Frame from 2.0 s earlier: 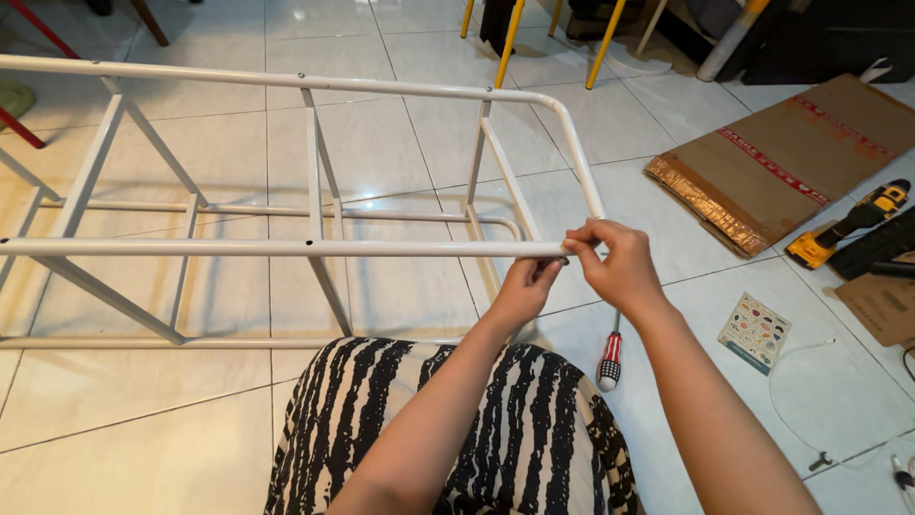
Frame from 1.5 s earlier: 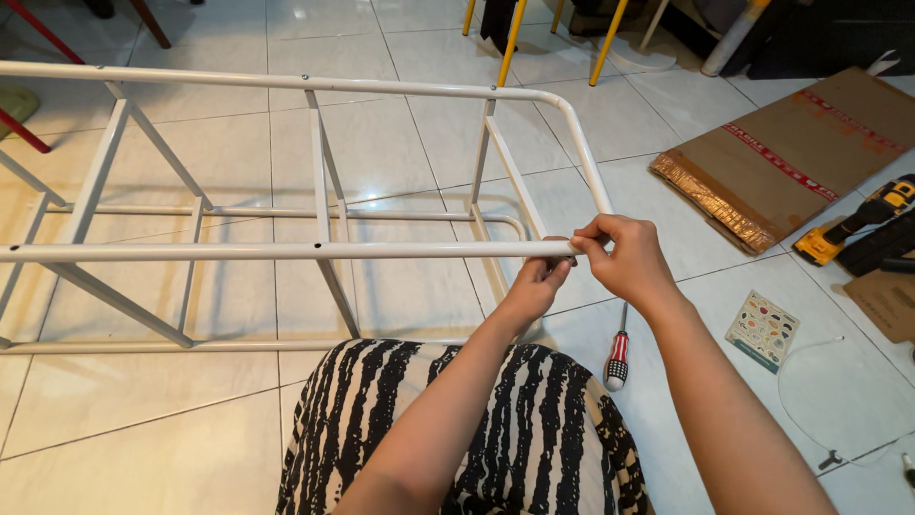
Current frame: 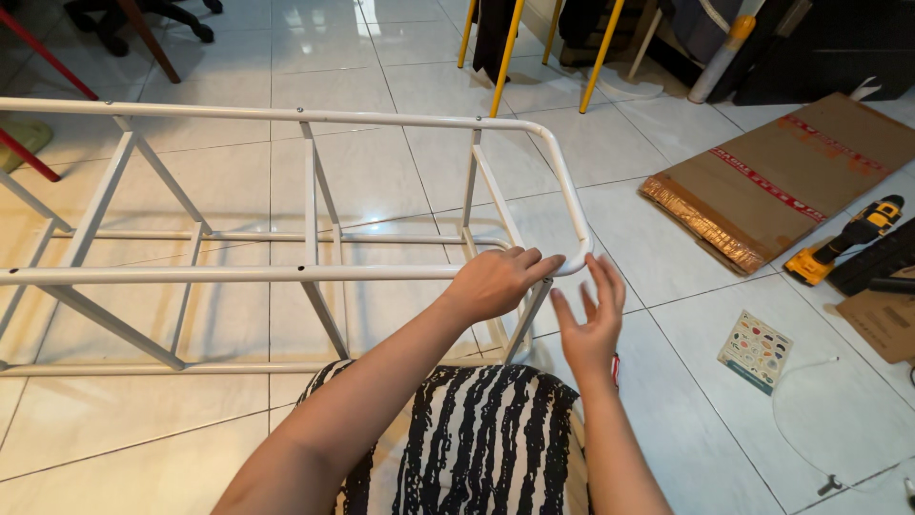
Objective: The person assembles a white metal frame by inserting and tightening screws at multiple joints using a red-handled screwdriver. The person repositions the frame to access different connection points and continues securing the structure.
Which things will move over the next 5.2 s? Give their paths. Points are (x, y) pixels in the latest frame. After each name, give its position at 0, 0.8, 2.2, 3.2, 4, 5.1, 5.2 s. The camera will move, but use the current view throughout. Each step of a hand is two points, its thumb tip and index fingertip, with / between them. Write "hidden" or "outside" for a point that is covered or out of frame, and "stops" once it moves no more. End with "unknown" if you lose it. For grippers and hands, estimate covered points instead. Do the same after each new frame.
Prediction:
white metal tube frame: (260, 240) (275, 238) (263, 229) (275, 225) (278, 226) (252, 215) (252, 215)
red-handled screwdriver: (616, 366) (616, 366) (606, 306) (664, 228) (684, 179) (634, 114) (631, 111)
left hand: (527, 280)/(561, 254) (537, 282)/(559, 257) (537, 293)/(542, 278) (574, 261)/(587, 224) (571, 260)/(589, 238) (635, 198)/(611, 150) (631, 173)/(614, 144)
right hand: (551, 295)/(585, 257) (578, 303)/(571, 296) (583, 256)/(595, 250) (692, 209)/(707, 202) (727, 158)/(779, 141) (649, 84)/(650, 60) (652, 87)/(648, 60)

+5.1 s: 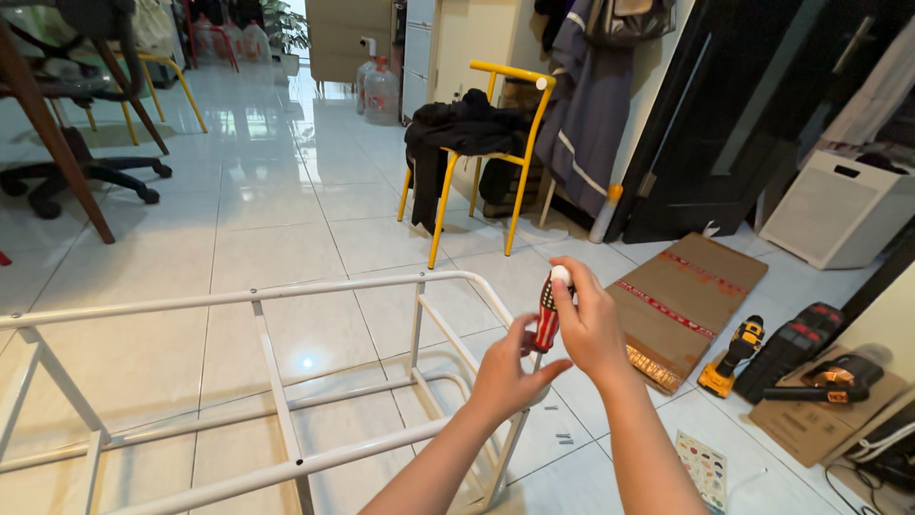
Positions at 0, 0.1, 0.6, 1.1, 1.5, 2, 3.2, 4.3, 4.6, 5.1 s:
left hand: (565, 363)/(539, 321) (558, 342)/(541, 317) (562, 325)/(544, 325) (544, 373)/(539, 337) (513, 425)/(513, 412) (516, 431)/(511, 410) (517, 432)/(508, 420) (566, 338)/(555, 308) (578, 341)/(572, 327) (579, 330)/(559, 312)
right hand: (557, 280)/(555, 262) (560, 281)/(554, 260) (537, 294)/(554, 269) (558, 299)/(552, 270) (558, 296)/(555, 275) (545, 298)/(549, 284) (530, 309)/(556, 282) (565, 306)/(549, 288) (533, 314)/(562, 302) (547, 301)/(553, 283)

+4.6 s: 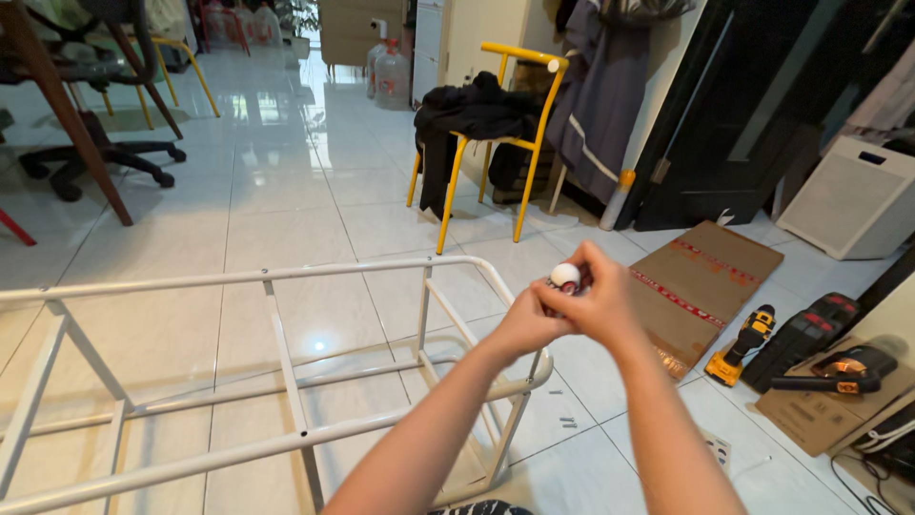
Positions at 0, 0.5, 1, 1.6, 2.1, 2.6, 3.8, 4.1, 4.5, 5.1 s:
red-handled screwdriver: (556, 303) (550, 299) (552, 315) stops
left hand: (578, 315)/(573, 301) (579, 303)/(560, 286) (562, 306)/(569, 306) (568, 317)/(563, 317) (561, 324)/(560, 318) (565, 334)/(561, 320) (561, 333)/(563, 321) (572, 328)/(554, 312) (558, 321)/(565, 318) (569, 329)/(570, 326)
right hand: (534, 288)/(564, 276) (548, 274)/(555, 257) (572, 287)/(553, 251) (561, 296)/(550, 260) (560, 292)/(551, 260) (546, 302)/(559, 259) (555, 299)/(542, 267) (547, 288)/(560, 275) (562, 294)/(553, 269) (553, 293)/(546, 273)

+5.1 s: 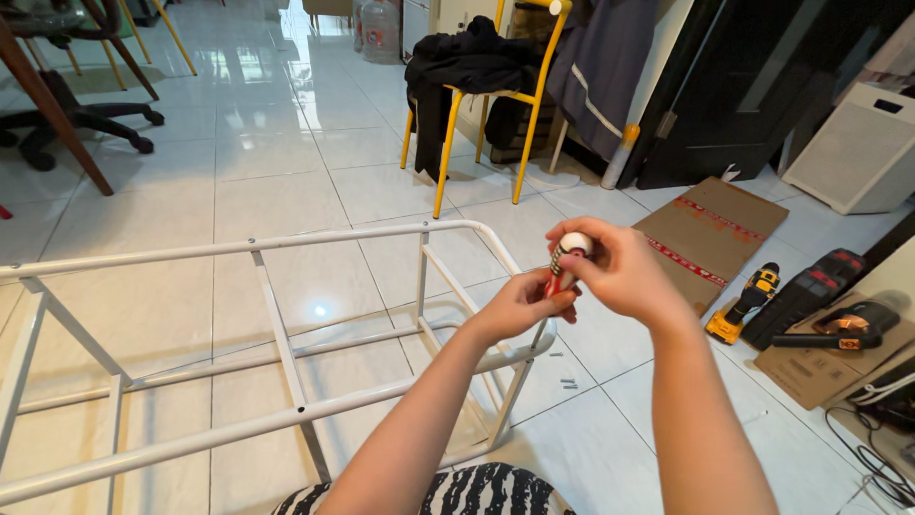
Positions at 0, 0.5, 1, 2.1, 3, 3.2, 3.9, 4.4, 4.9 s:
left hand: (576, 297)/(576, 293) (566, 285)/(565, 284) (572, 288)/(555, 276) (572, 290)/(561, 278) (566, 287)/(570, 269) (579, 297)/(567, 264) (567, 295)/(564, 285) (564, 303)/(560, 285) (575, 299)/(561, 278)
right hand: (560, 260)/(552, 238) (565, 250)/(550, 224) (550, 252)/(557, 231) (561, 252)/(565, 213) (563, 258)/(569, 227) (554, 253)/(579, 227) (561, 257)/(576, 220) (552, 255)/(584, 236) (555, 248)/(578, 226)

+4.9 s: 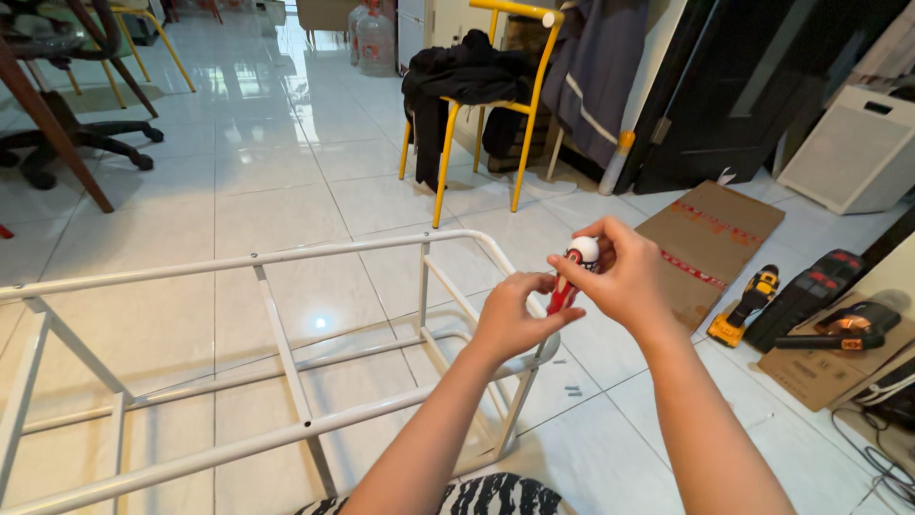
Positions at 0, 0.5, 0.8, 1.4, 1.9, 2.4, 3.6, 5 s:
white metal tube frame: (217, 379) (217, 379) (217, 379) (217, 379) (217, 379) (210, 390) (283, 303) (227, 370)
red-handled screwdriver: (562, 296) (563, 295) (561, 296) (552, 305) (551, 306) (572, 308) (590, 381) (507, 347)
left hand: (574, 312)/(560, 291) (570, 315)/(570, 297) (570, 316)/(561, 298) (559, 324)/(551, 302) (554, 329)/(543, 310) (514, 385)/(492, 375) (500, 311)/(511, 284) (427, 388)/(431, 376)
right hand: (553, 261)/(575, 240) (562, 276)/(565, 244) (560, 273)/(569, 243) (552, 283)/(563, 252) (559, 280)/(563, 252) (587, 273)/(603, 255) (577, 381)/(580, 370) (488, 348)/(488, 342)

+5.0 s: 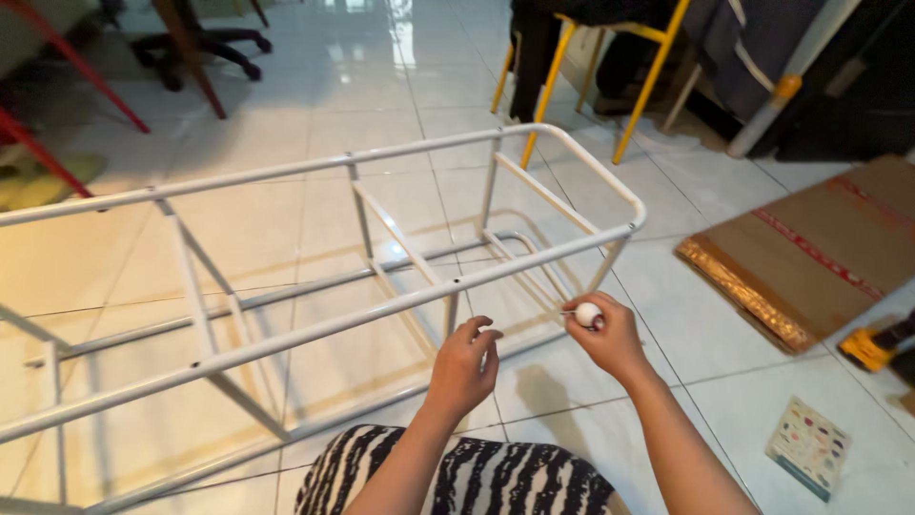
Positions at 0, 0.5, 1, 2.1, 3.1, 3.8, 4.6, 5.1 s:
white metal tube frame: (286, 293) (232, 320) (230, 313) (233, 314) (240, 308) stops
red-handled screwdriver: (592, 320) (462, 296) (435, 291) (497, 341) (485, 351) (458, 295) (438, 300) (451, 293)
small silver screw: (568, 312) (434, 304) hidden (431, 305) stops
left hand: (491, 349)/(497, 336) (430, 326)/(412, 312) (432, 322)/(412, 318) (439, 319)/(437, 298) (437, 317)/(439, 308) stops
right hand: (569, 317)/(569, 309) (447, 311)/(444, 302) (432, 314)/(435, 299) (437, 306)/(442, 304) (440, 304)/(442, 304) (441, 310)/(440, 294) (430, 311)/(445, 302) (433, 313)/(437, 303)

